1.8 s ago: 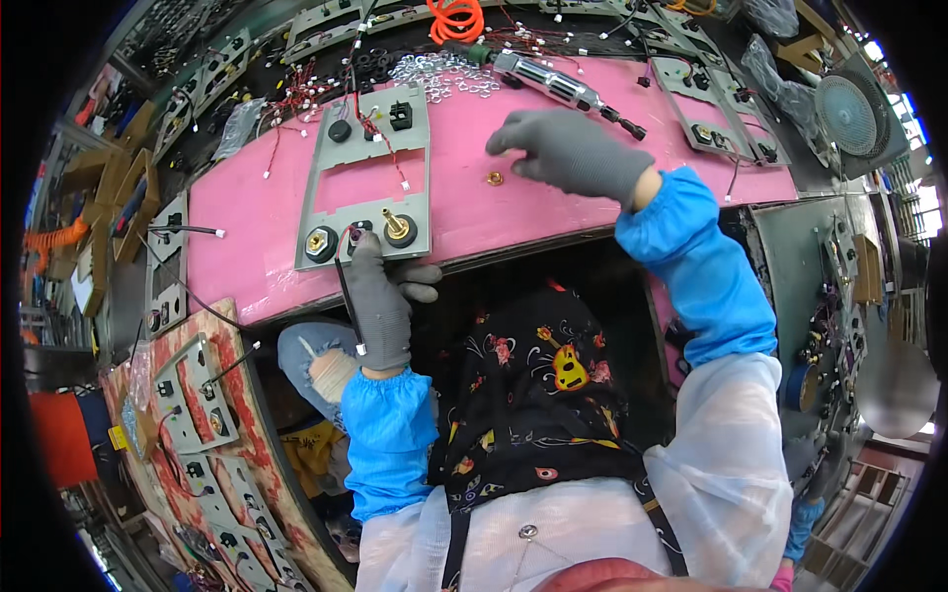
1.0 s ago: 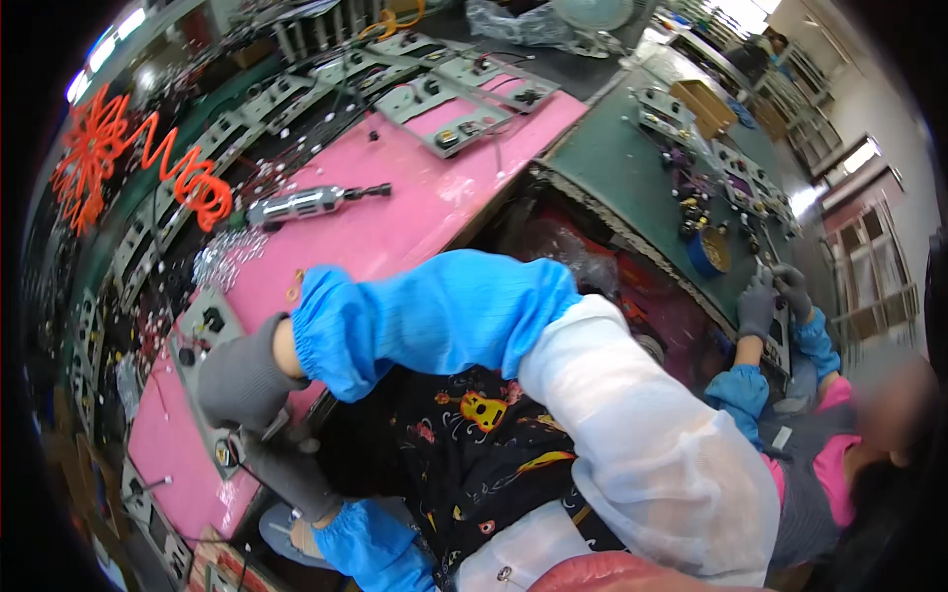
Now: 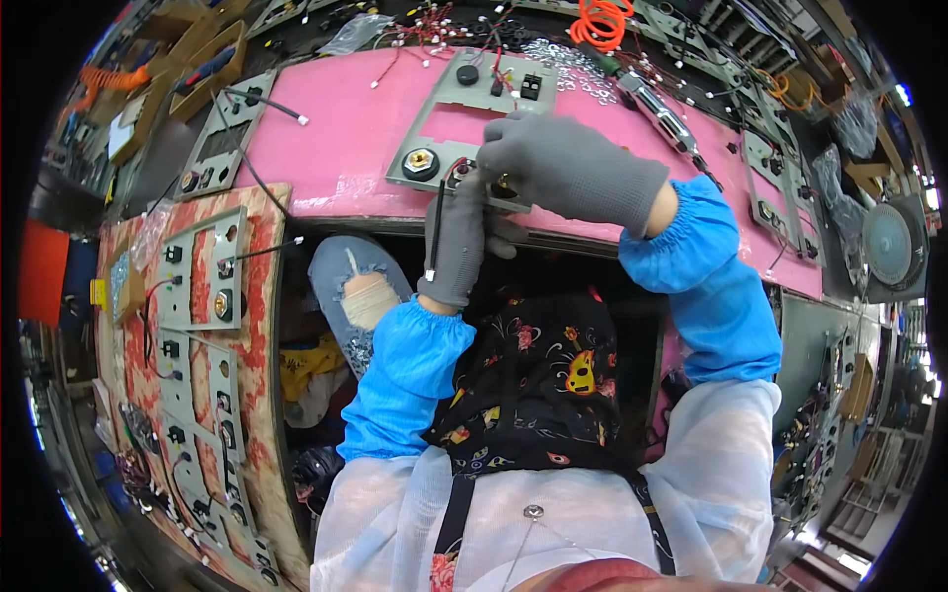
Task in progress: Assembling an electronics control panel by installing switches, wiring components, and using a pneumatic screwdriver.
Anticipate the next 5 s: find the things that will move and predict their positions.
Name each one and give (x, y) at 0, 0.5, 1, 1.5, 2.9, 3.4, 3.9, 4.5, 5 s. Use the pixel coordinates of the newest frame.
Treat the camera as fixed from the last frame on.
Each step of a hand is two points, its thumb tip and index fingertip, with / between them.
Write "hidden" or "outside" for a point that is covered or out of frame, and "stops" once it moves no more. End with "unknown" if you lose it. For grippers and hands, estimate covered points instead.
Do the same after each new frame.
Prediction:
grey metal control panel with wires: (474, 126) (467, 132) (471, 129) (471, 129) (470, 132) (469, 131) (468, 132) (489, 115) (494, 115)
left hand: (470, 168)/(505, 183) (476, 167)/(511, 184) (474, 168)/(513, 183) (475, 168)/(512, 184) (474, 169)/(509, 182) (472, 170)/(505, 182) (471, 174)/(502, 185) (460, 186)/(469, 165) (475, 208)/(457, 180)
right hand: (509, 178)/(502, 172) (513, 184)/(501, 162) (521, 179)/(507, 164) (524, 179)/(502, 176) (552, 182)/(533, 149) (549, 174)/(532, 142) (539, 183)/(523, 143) (497, 213)/(497, 187) (483, 184)/(481, 143)

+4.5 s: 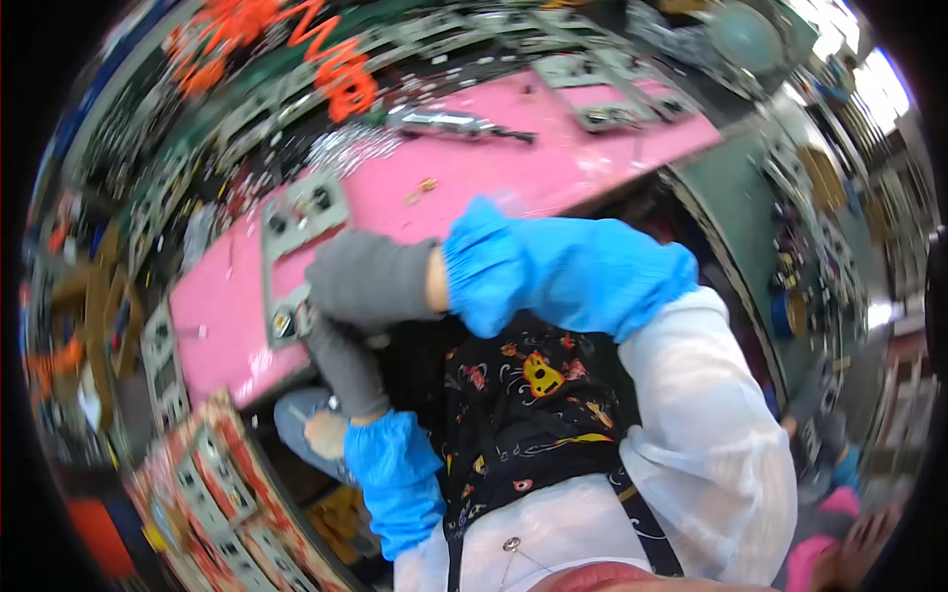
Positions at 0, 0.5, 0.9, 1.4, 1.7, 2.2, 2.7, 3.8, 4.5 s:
grey metal control panel with wires: (301, 252) (301, 251) (319, 253) (319, 253) (319, 253) (319, 253) (319, 253) (317, 211) (299, 217)
steel ratchet wrench: hidden hidden hidden (842, 333) (842, 333) (842, 333) (842, 331) (521, 214) (458, 214)
left hand: (328, 313)/(325, 291) (347, 322)/(326, 308) (227, 392)/(229, 366) (248, 301)/(255, 290) (245, 300)/(256, 295) (265, 281)/(259, 268) (274, 285)/(257, 267) (298, 275)/(295, 254) (243, 283)/(280, 280)
right hand: (362, 316)/(348, 297) (327, 309)/(301, 283) (518, 290)/(513, 270) (698, 191)/(697, 183) (882, 247)/(881, 243) (849, 357)/(849, 356) (834, 365)/(836, 360) (589, 235)/(579, 227) (489, 194)/(496, 198)

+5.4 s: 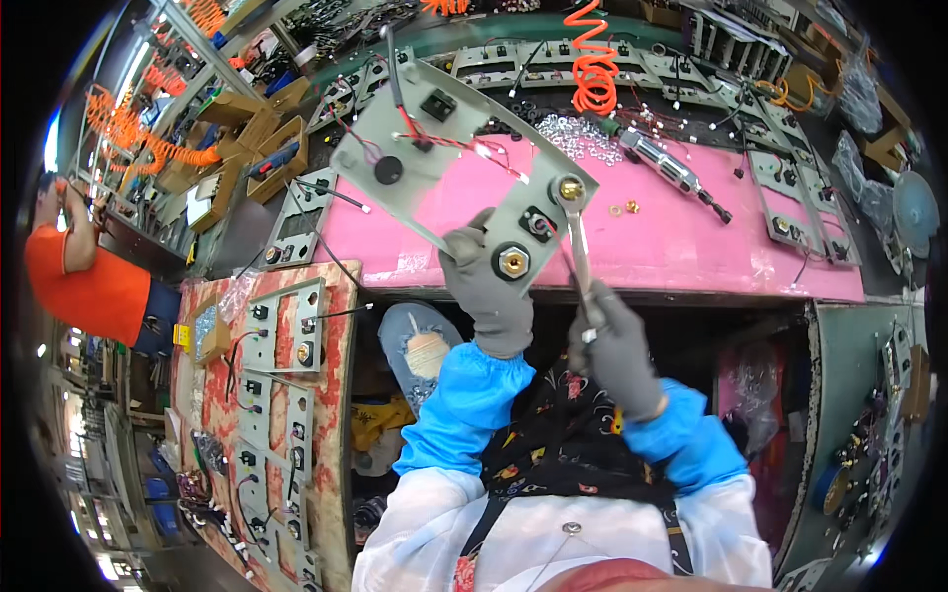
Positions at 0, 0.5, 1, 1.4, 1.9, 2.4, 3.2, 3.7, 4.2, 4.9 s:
grey metal control panel with wires: (462, 178) (426, 194) (381, 247) (371, 248) (393, 244) (407, 257) (393, 228) (386, 211) (421, 201) (489, 207)
steel ratchet wrench: (579, 255) (585, 279) (546, 306) (539, 309) (522, 301) (534, 312) (533, 272) (541, 283) (533, 285) (670, 214)
left hand: (456, 236)/(481, 237) (402, 256)/(435, 262) (375, 327)/(404, 310) (346, 327)/(391, 303) (410, 318)/(431, 299) (418, 323)/(445, 316) (367, 275)/(394, 280) (338, 277)/(379, 271) (406, 274)/(431, 269) (418, 206)/(405, 198)
right hand: (587, 302)/(576, 286) (614, 312)/(597, 301) (576, 336)/(562, 317) (570, 340)/(553, 321) (532, 347)/(512, 349) (552, 347)/(534, 352) (588, 306)/(570, 319) (593, 333)/(564, 329) (531, 349)/(506, 328) (693, 253)/(697, 234)

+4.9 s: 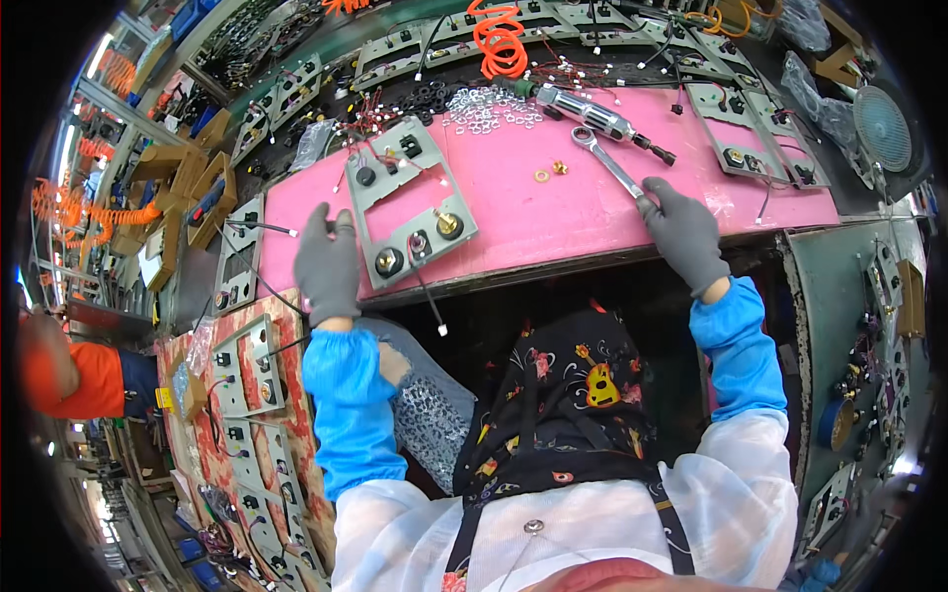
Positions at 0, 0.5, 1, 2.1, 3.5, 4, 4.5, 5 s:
steel ratchet wrench: (613, 167) (657, 205) stops
small brass nut: (560, 167) (560, 167) (560, 167) (560, 167) (560, 167) (584, 171) hidden hidden
thin brass washer: (542, 176) hidden hidden hidden (434, 223) (437, 213) hidden hidden
left hand: (344, 212)/(333, 206) (543, 174)/(540, 172) (533, 156)/(537, 147) (550, 169)/(540, 161) (434, 236)/(422, 212) (448, 222)/(442, 207) (379, 218)/(376, 189) (395, 235)/(383, 201)
right hand: (647, 204)/(650, 183) (565, 176)/(558, 169) (549, 170)/(548, 163) (555, 173)/(548, 163) (580, 152)/(572, 139) (581, 165)/(573, 145) (585, 166)/(577, 150) (553, 185)/(537, 157)

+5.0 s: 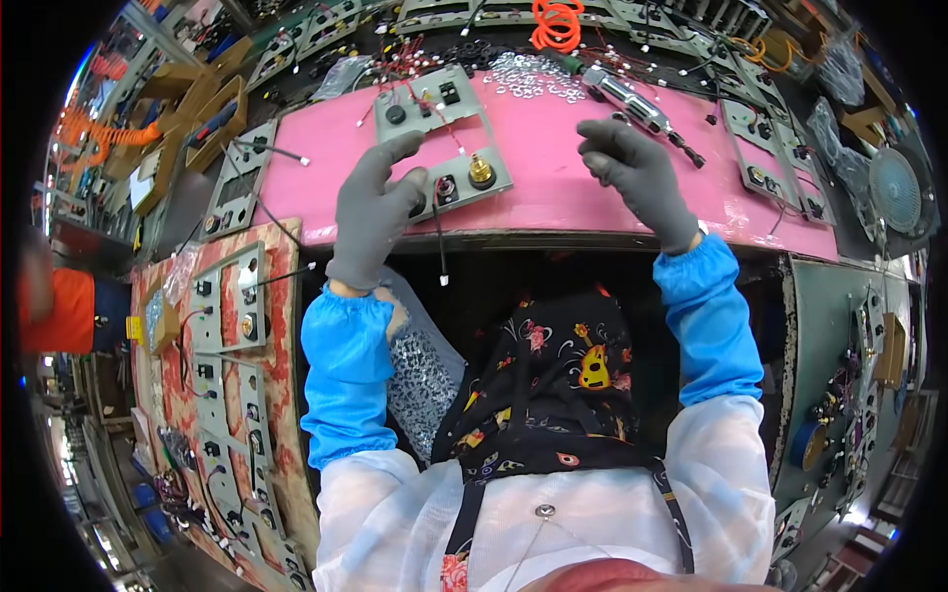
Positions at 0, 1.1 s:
left hand: (425, 172)/(417, 137) (473, 212)/(454, 158)
right hand: (592, 159)/(580, 128) (529, 157)/(488, 113)

